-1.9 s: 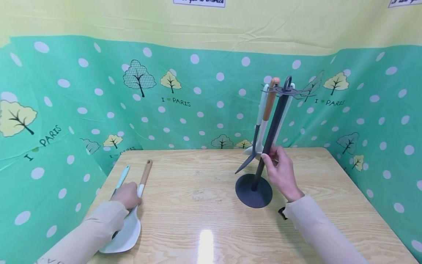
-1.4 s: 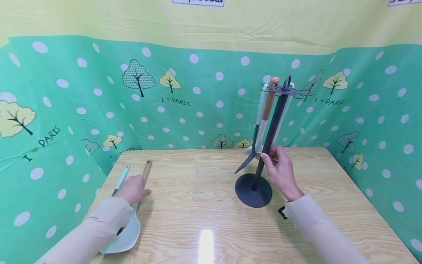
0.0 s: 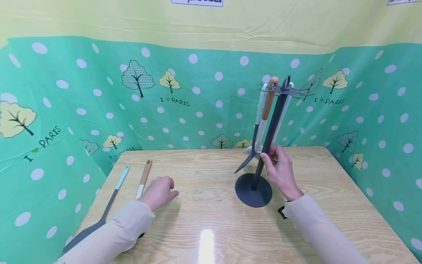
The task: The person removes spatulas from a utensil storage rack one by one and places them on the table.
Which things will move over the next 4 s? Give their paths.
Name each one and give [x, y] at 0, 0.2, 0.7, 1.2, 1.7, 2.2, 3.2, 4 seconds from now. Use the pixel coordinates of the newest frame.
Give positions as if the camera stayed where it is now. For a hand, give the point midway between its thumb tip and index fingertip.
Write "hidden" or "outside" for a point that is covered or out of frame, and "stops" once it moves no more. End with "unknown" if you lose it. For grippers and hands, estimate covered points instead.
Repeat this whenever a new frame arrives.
left hand: [172, 193] [177, 193] [190, 192] [204, 188] [224, 180] [244, 160] [254, 136] [254, 143]

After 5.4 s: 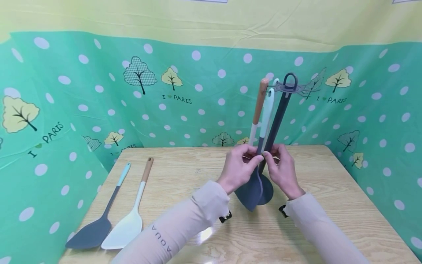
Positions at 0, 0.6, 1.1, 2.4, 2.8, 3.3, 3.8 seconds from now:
dark gray spatula with mint handle: [260, 146] [261, 149] [261, 148] [239, 162] [230, 170] [219, 177] [209, 182]
left hand: [260, 155] [261, 157] [261, 155] [240, 168] [231, 175] [219, 181] [209, 185]

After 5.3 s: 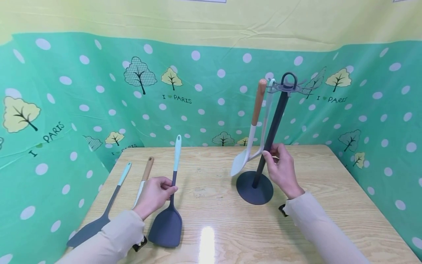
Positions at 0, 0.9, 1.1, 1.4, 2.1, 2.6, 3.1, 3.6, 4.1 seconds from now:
dark gray spatula with mint handle: [173, 188] [166, 191] [166, 191] [165, 192] [165, 195] stops
left hand: [172, 189] [164, 190] [163, 190] [163, 191] [163, 194] [163, 194] [162, 197] [162, 197] [161, 193]

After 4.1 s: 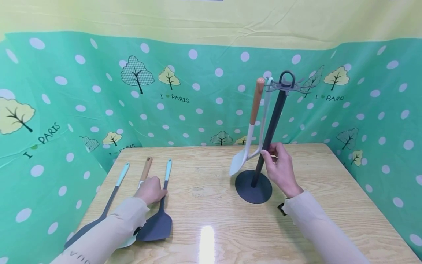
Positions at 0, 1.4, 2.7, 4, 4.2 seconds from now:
white spatula with wooden handle: [251, 131] [251, 131] [251, 131] [252, 137] [253, 139]
left hand: [160, 193] [205, 181] [245, 144] [252, 150] [252, 152]

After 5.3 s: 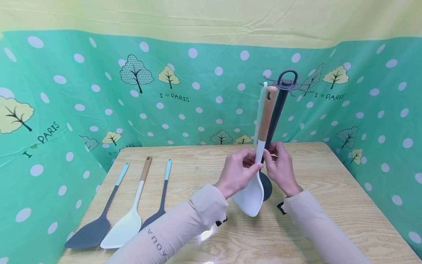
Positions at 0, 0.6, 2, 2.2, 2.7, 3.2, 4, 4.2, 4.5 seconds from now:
white spatula with wooden handle: [260, 149] [262, 151] [249, 156] [242, 157] [231, 163] [221, 168] [202, 175] [198, 177] [195, 178]
left hand: [260, 163] [262, 164] [247, 168] [242, 170] [231, 173] [222, 176] [200, 181] [197, 182] [193, 183]

